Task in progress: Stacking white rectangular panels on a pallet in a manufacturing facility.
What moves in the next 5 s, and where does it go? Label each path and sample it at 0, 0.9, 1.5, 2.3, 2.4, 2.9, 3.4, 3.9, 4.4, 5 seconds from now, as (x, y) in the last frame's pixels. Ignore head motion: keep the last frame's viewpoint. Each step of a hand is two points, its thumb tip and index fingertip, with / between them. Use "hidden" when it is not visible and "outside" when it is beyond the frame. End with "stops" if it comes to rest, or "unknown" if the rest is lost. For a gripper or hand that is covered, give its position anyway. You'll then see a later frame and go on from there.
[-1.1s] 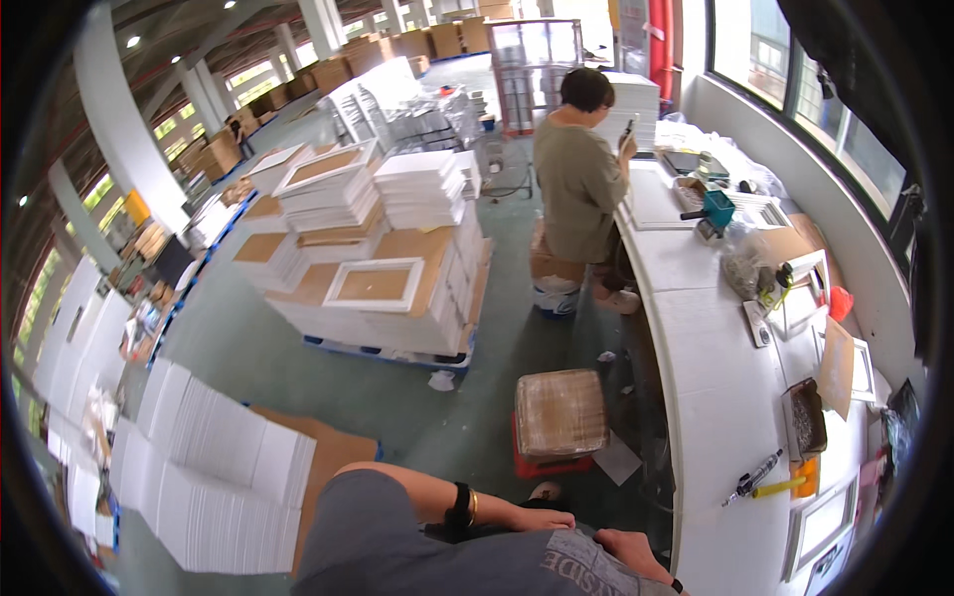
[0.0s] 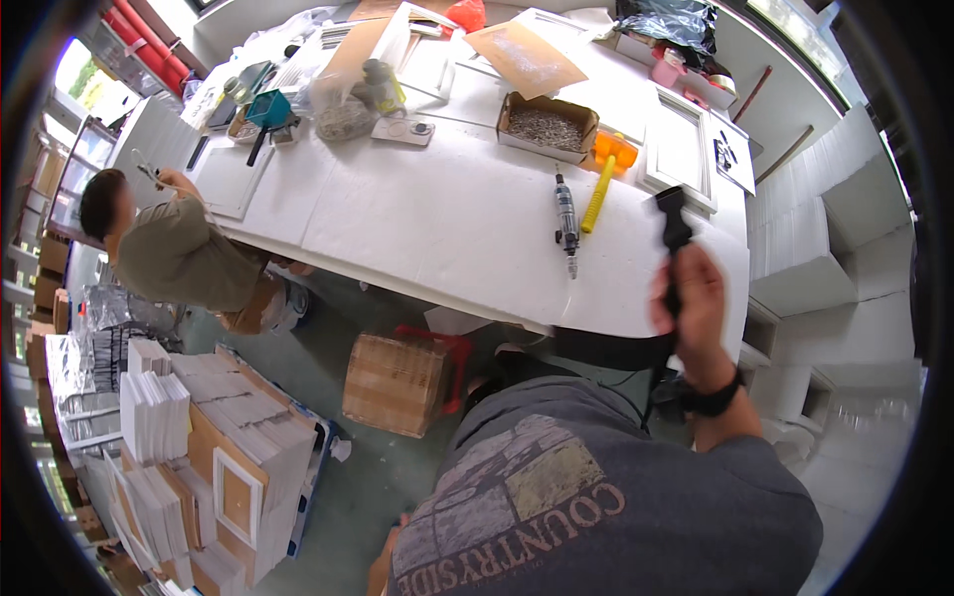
black mesh waist pouch with straps: (611, 349) (675, 273) (673, 244) (652, 226) stops
black wrist strap with device: hidden hidden hidden hidden hidden (494, 258) (518, 272) (518, 284) (526, 263) (595, 279)
left hand: (393, 502)/(406, 499) (513, 487)/(516, 489) (494, 499)/(487, 503) (426, 188)/(426, 185) (443, 191)/(442, 188) (471, 206)/(473, 208) (513, 200)/(516, 203) (515, 238)/(517, 230) (544, 290)/(503, 269) (614, 291)/(596, 265)
right hand: (683, 249)/(666, 268) outside (662, 57)/(666, 69) (504, 262)/(493, 251) (503, 272)/(493, 256) (510, 268)/(507, 252) (534, 272)/(524, 261) (537, 274)/(528, 259) (545, 261)/(534, 243) (533, 171)/(532, 176)

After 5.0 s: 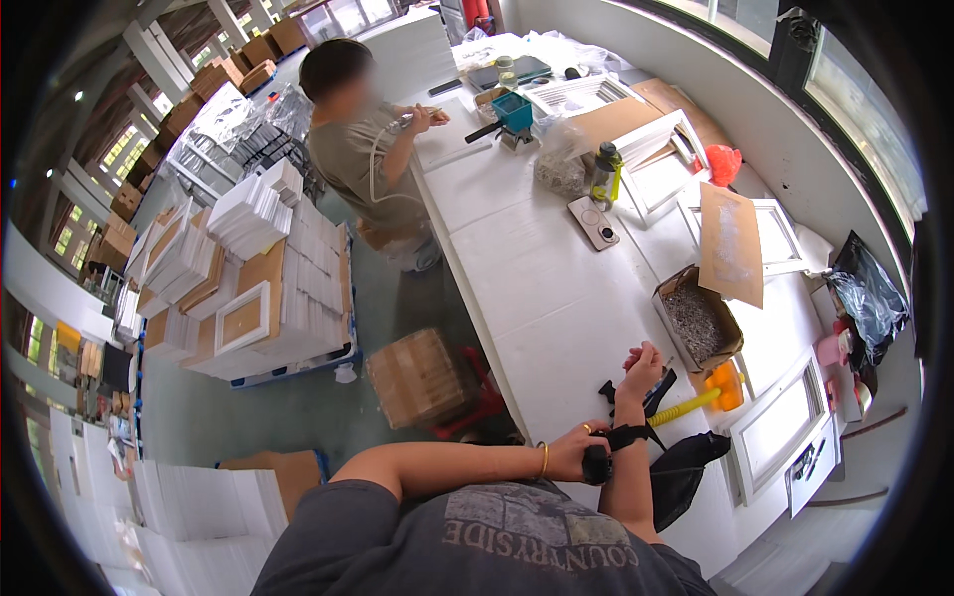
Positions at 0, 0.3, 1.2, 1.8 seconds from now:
black wrist strap with device: (596, 463) (601, 465) (604, 413) (501, 407)
black wrist strap with device: (628, 435) (631, 456) (593, 461) (602, 447)
left hand: (599, 484)/(608, 455) (596, 492)/(613, 466) (614, 446)/(613, 412) (512, 432)/(506, 409)
right hand: (645, 343)/(641, 346) (613, 353)/(610, 355) (598, 441)/(593, 423) (604, 472)/(621, 431)

